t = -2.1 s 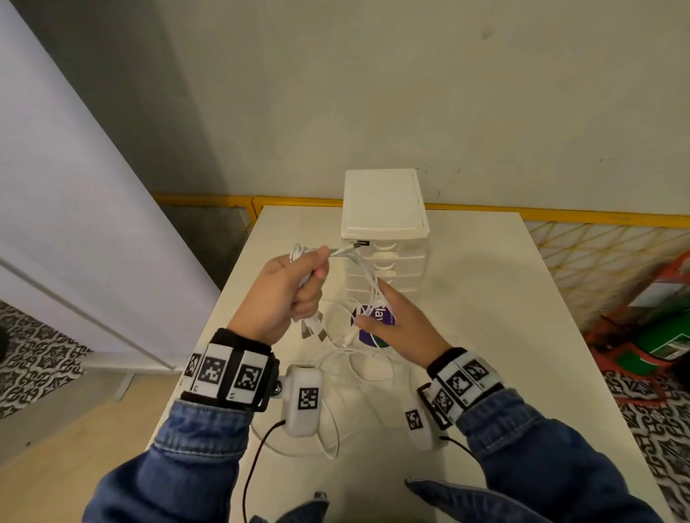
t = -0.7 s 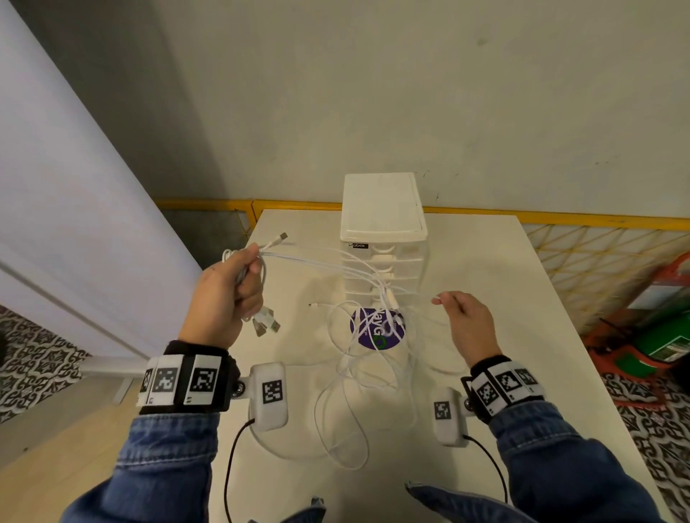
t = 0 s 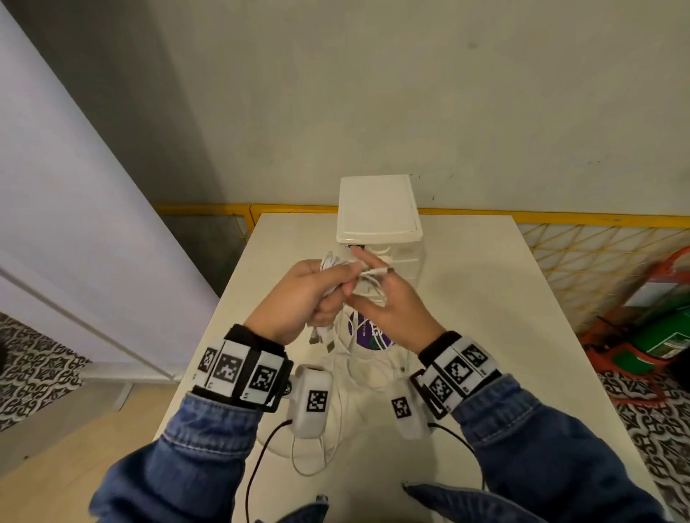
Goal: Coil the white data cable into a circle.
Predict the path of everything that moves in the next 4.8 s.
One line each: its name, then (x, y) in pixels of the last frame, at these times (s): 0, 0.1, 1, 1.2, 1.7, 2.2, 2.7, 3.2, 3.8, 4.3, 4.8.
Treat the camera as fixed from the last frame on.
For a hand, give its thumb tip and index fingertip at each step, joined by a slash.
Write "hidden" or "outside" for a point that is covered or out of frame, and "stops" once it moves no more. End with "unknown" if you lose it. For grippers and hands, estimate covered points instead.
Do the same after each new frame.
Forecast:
white data cable bundle: (343, 283) (343, 282) (340, 293) (335, 283) (293, 233) (351, 302) (335, 289) (349, 291) (265, 286) (253, 279) (329, 255)
left hand: (356, 266)/(344, 294) (344, 251)/(335, 280) (295, 233)/(321, 245) (283, 227)/(304, 236) (315, 222)/(325, 226) (376, 311)/(346, 335) (359, 301)/(340, 321) (366, 297)/(357, 313) (289, 284)/(281, 302) (277, 273)/(274, 294) (362, 251)/(334, 282)
right hand: (345, 294)/(344, 257) (361, 282)/(352, 285) (379, 330)/(369, 336) (370, 330)/(363, 341) (347, 316)/(342, 327) (356, 325)/(363, 316) (409, 298)/(407, 289) (396, 314)/(391, 306) (519, 300)/(515, 311) (522, 345)/(518, 351) (386, 326)/(383, 312)

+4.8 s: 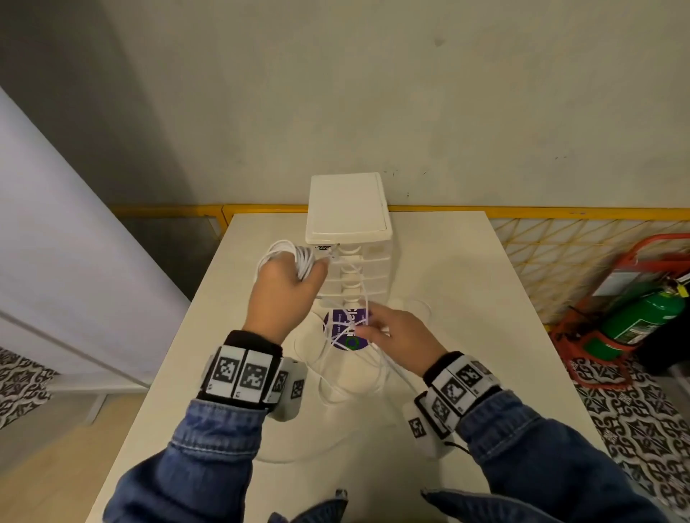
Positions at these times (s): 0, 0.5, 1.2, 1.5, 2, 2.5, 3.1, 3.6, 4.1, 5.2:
white data cable bundle: (293, 258) (156, 212) (330, 294) (337, 258) (237, 222) (358, 293) (297, 276) (257, 283) (237, 287) (293, 311)
left hand: (324, 253)/(298, 286) (188, 196)/(183, 224) (360, 290)/(341, 327) (322, 233)/(324, 267) (272, 220)/(280, 243) (377, 295)/(377, 314) (269, 235)/(287, 261) (224, 248)/(240, 270) (206, 254)/(220, 272) (296, 270)/(293, 298)
right hand: (354, 328)/(352, 313) (495, 351)/(490, 346) (393, 259)/(390, 253) (372, 275)/(369, 283) (338, 332)/(323, 329) (384, 276)/(376, 282) (377, 299)/(374, 285) (452, 284)/(444, 296) (480, 349)/(471, 351) (431, 318)/(437, 294)

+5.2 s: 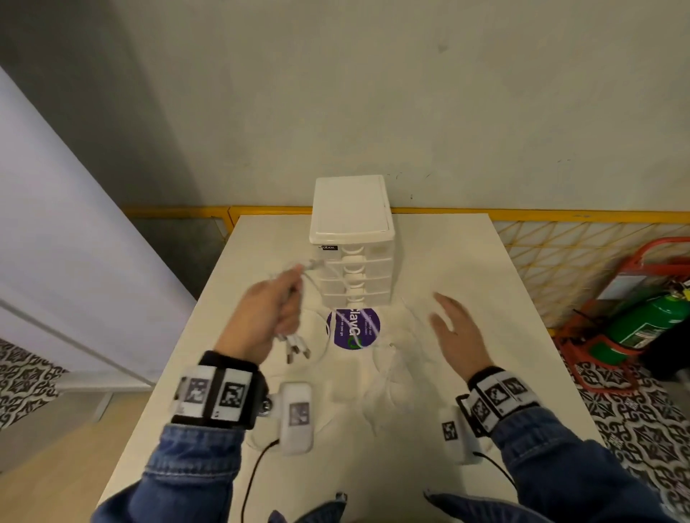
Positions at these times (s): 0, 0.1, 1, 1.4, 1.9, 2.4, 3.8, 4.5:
white data cable bundle: (296, 307) (337, 303) (301, 268) (367, 310) (344, 259) (295, 238) (239, 281) (294, 265)
left hand: (300, 268)/(297, 295) (347, 273)/(340, 301) (331, 269)/(324, 305) (391, 307)/(377, 347) (314, 219)/(333, 228) (332, 250)/(328, 275) (267, 278)/(264, 301) (332, 275)/(313, 297)
right hand: (432, 317)/(438, 294) (366, 317)/(381, 271) (389, 287)/(374, 294) (399, 258)/(392, 260) (366, 325)/(359, 335) (358, 345)/(337, 354) (483, 332)/(488, 341) (366, 322)/(373, 336)

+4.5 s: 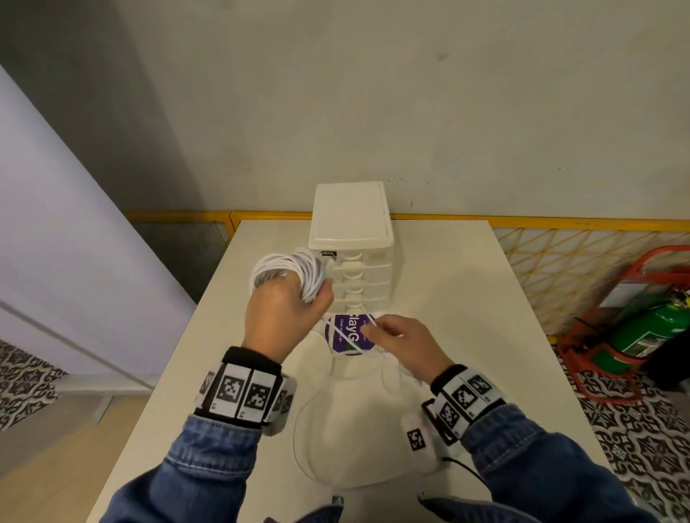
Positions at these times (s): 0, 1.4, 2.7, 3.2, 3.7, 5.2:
white data cable bundle: (291, 271) (249, 294) (278, 306) (300, 303) (307, 307) (223, 301)
left hand: (328, 281)/(310, 303) (281, 294)/(271, 311) (313, 316)/(296, 331) (328, 307)/(312, 330) (336, 313)/(321, 335) (249, 296)/(247, 318)
right hand: (363, 328)/(370, 343) (414, 311)/(407, 318) (412, 287)/(413, 289) (409, 309)/(399, 297) (370, 311)/(367, 328) (425, 305)/(410, 306)

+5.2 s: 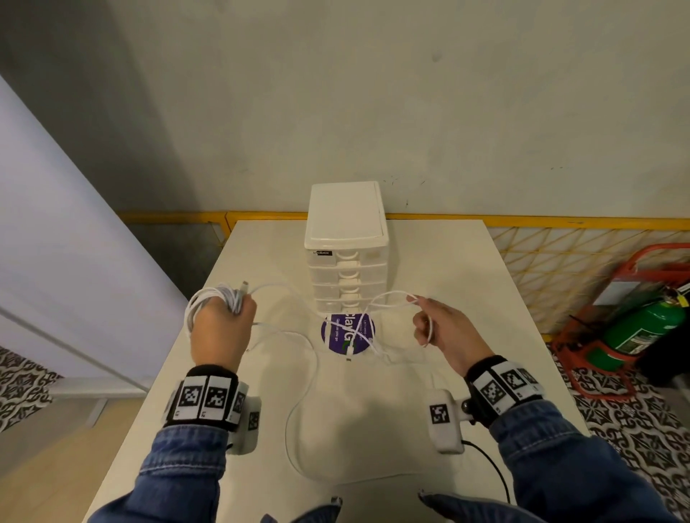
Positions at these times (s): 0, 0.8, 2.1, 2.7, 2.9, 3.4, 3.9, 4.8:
white data cable bundle: (219, 301) (220, 315) (327, 284) (301, 274) (341, 305) (335, 257) (240, 256) (365, 310)
left hand: (245, 296)/(243, 318) (243, 311)/(241, 335) (314, 256)/(316, 288) (334, 278)/(321, 299) (367, 302)/(351, 344) (288, 221)/(319, 243) (224, 223)/(231, 237) (385, 312)/(371, 334)
right hand: (420, 303)/(406, 305) (422, 303)/(406, 294) (356, 301)/(353, 307) (330, 326)/(329, 333) (353, 312)/(362, 301) (372, 316)/(374, 320) (345, 345)/(341, 347) (380, 272)/(365, 256)

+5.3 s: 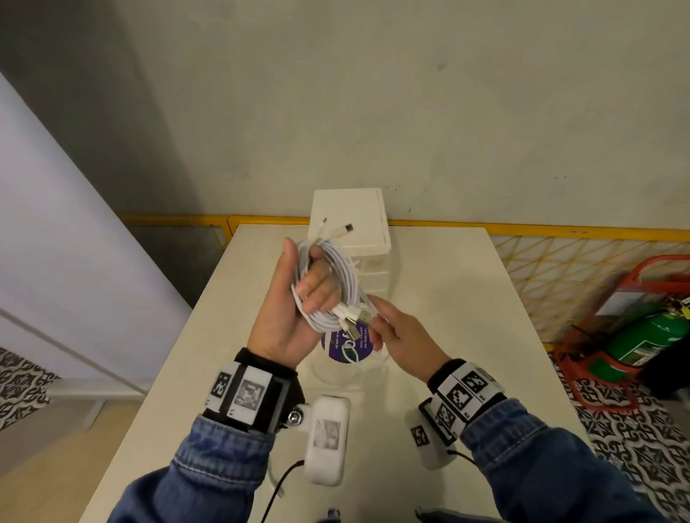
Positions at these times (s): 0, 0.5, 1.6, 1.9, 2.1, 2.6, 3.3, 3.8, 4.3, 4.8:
white data cable bundle: (334, 284) (269, 262) (313, 299) (347, 310) (334, 285) (273, 259) (327, 335) (358, 344) (332, 351) (307, 359)
left hand: (299, 238)/(325, 256) (232, 214)/(249, 230) (356, 313)/(326, 328) (367, 315)/(345, 345) (308, 250)/(331, 280) (213, 232)/(269, 233) (335, 299)/(337, 352) (373, 355)/(355, 364) (352, 336)/(336, 361) (307, 309)/(318, 332)
right hand: (377, 318)/(357, 292) (369, 325)/(355, 325) (368, 293)/(359, 297) (388, 285)/(372, 277) (385, 309)/(373, 294) (371, 357)/(358, 334) (343, 331)/(343, 340) (373, 308)/(341, 319) (340, 311)/(331, 313) (316, 316)/(305, 320)

